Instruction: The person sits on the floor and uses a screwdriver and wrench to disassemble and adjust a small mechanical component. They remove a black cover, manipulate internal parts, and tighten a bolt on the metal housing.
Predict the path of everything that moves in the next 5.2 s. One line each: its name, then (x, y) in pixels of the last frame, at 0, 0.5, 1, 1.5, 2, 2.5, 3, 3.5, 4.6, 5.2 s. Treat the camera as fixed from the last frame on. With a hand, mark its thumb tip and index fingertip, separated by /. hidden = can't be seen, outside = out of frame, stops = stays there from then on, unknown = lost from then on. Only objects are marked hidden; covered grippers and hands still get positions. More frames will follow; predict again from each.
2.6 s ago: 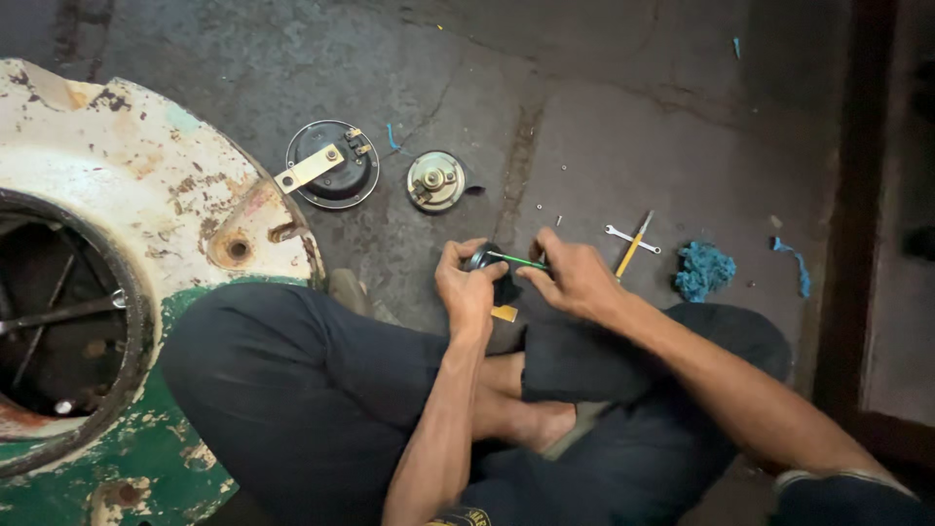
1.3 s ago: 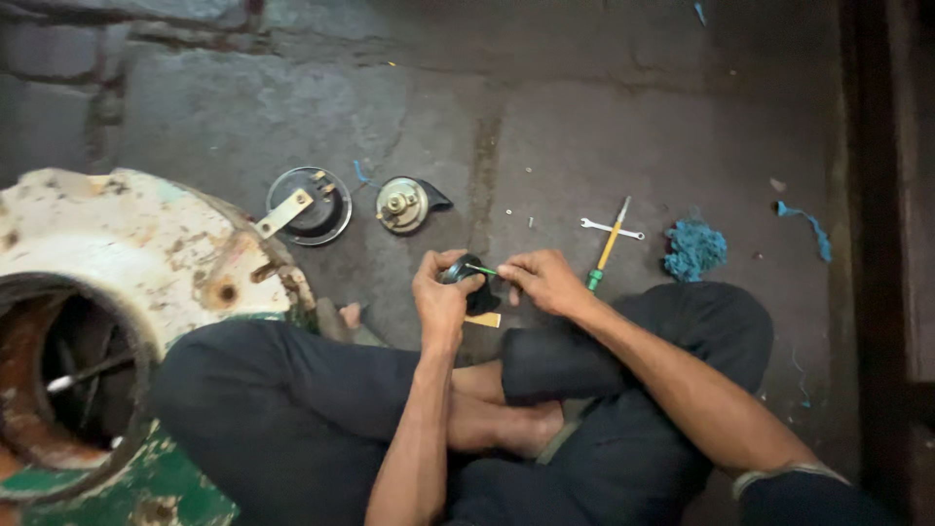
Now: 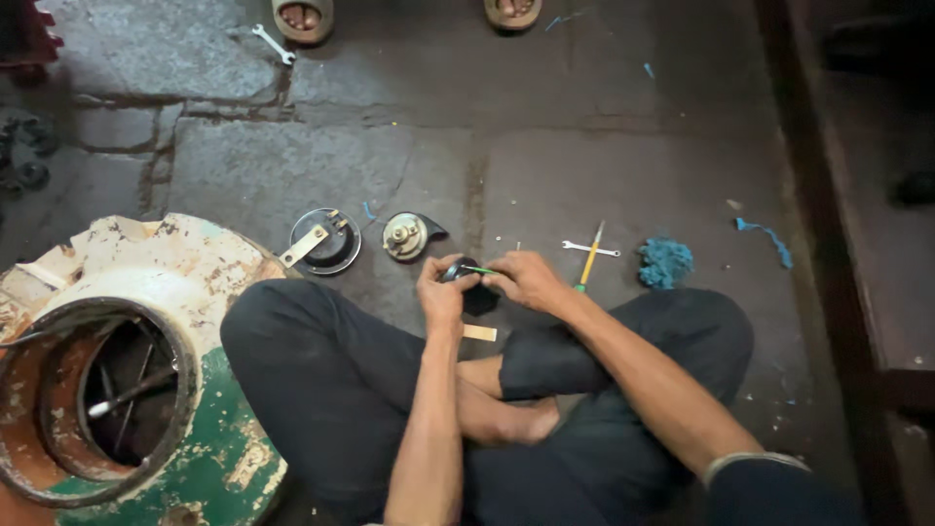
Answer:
right hand: (486, 279)/(487, 266) (488, 279)/(492, 261) (493, 265)/(497, 262) (492, 273)/(498, 264) (494, 268)/(496, 258) (494, 263)/(502, 261) (502, 270)/(505, 284) (497, 270)/(501, 264) (499, 270)/(507, 270) (499, 274)/(510, 273)

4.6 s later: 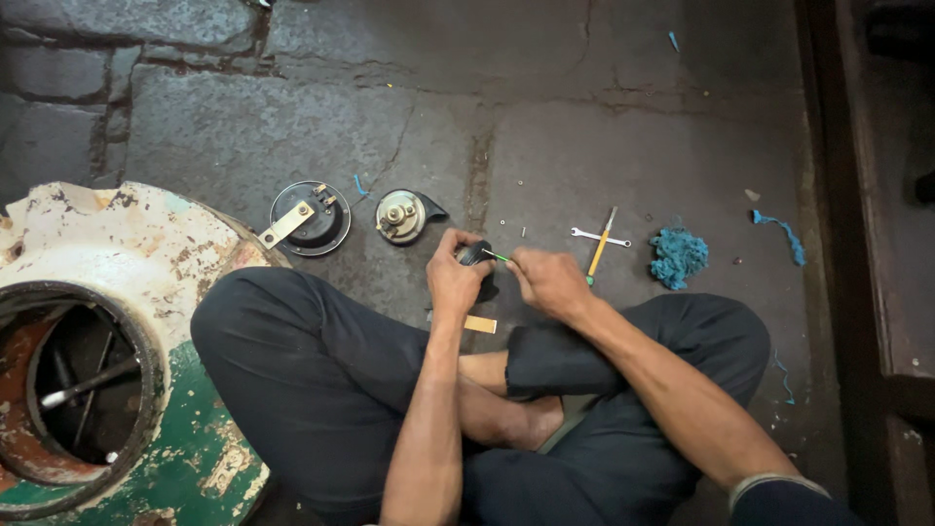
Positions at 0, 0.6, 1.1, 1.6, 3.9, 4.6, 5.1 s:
black snail-shaped horn: (475, 264) (474, 264) (477, 265) (474, 266) hidden (486, 316) (493, 281)
small green screwdriver: (508, 260) (507, 262) (507, 264) (507, 268) hidden (521, 232) (505, 241)
right hand: (510, 266)/(518, 265) (509, 269)/(521, 268) (508, 267)/(513, 266) (505, 271)/(515, 274) (459, 174)/(469, 166) (507, 239)/(513, 231) (497, 251)/(503, 248)

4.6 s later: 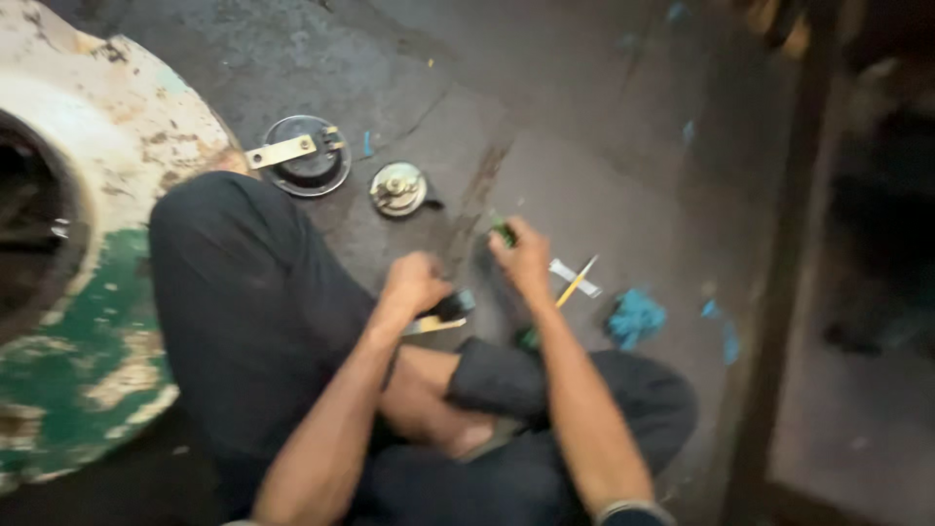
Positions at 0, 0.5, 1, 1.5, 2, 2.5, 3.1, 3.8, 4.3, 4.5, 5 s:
black snail-shaped horn: (444, 302) (466, 272) (466, 272) (466, 275) (465, 271) (463, 273) (464, 275) (463, 277) (462, 277) (464, 273) (454, 259)
small green screwdriver: (505, 232) (488, 236) (475, 248) (479, 247) (476, 247) (478, 246) (480, 247) (480, 248) (487, 240) (497, 237) (485, 238)
left hand: (441, 288)/(431, 278) (470, 275)/(461, 247) (468, 275)/(462, 243) (469, 281)/(466, 246) (466, 278)/(459, 241) (466, 282)/(465, 245) (465, 282)/(464, 240) (462, 284)/(462, 249) (462, 283)/(462, 254) (461, 281)/(461, 255) (457, 262)/(445, 236)
right hand: (490, 235)/(497, 229) (477, 244)/(483, 242) (469, 258)/(469, 259) (471, 260)/(472, 262) (469, 260)/(469, 261) (470, 263)/(475, 251) (469, 262)/(477, 249) (466, 265)/(476, 253) (473, 256)/(478, 248) (484, 239)/(483, 244) (476, 240)/(470, 249)

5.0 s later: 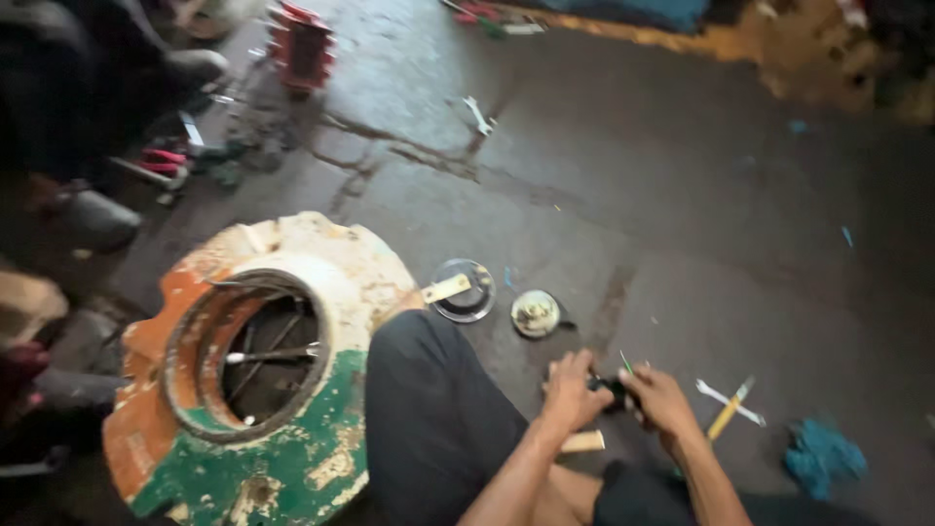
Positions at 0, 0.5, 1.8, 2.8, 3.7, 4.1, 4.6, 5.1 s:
small green screwdriver: (631, 371) (622, 382) (638, 386) (635, 397) stops
left hand: (604, 393)/(590, 368) (608, 381)/(593, 360) (625, 390)/(604, 360) (616, 378)/(593, 357) stops
right hand: (622, 373)/(616, 382) (611, 388)/(611, 368) (639, 397)/(642, 387) (633, 403)/(643, 392) (633, 400)/(640, 391) (629, 397)/(640, 387) (630, 397)/(644, 386) (623, 397)/(644, 375)

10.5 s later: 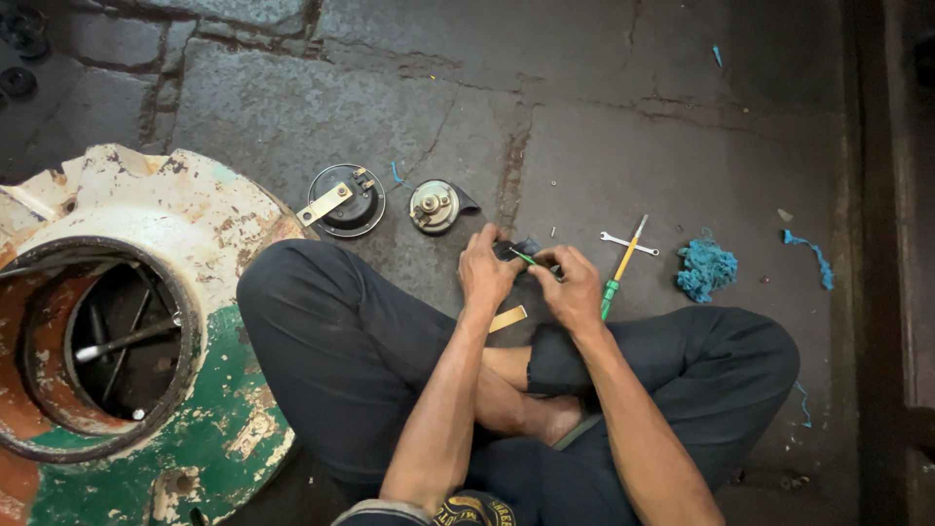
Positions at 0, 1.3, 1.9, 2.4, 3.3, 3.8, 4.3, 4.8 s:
small green screwdriver: (536, 266) (535, 271) (535, 270) (534, 272) (537, 273) (541, 283) (559, 271) (589, 243)
left hand: (525, 256)/(502, 237) (523, 263)/(508, 243) (526, 267)/(509, 244) (523, 265)/(507, 243) (524, 267)/(509, 245) (520, 270)/(507, 243) (526, 266)/(497, 245) (504, 252)/(480, 225)
right hand: (534, 268)/(541, 256) (535, 273)/(538, 273) (540, 274)/(545, 268) (529, 276)/(542, 269) (534, 279)/(543, 271) (539, 273)/(535, 281) (557, 273)/(557, 279) (589, 243)/(586, 248)

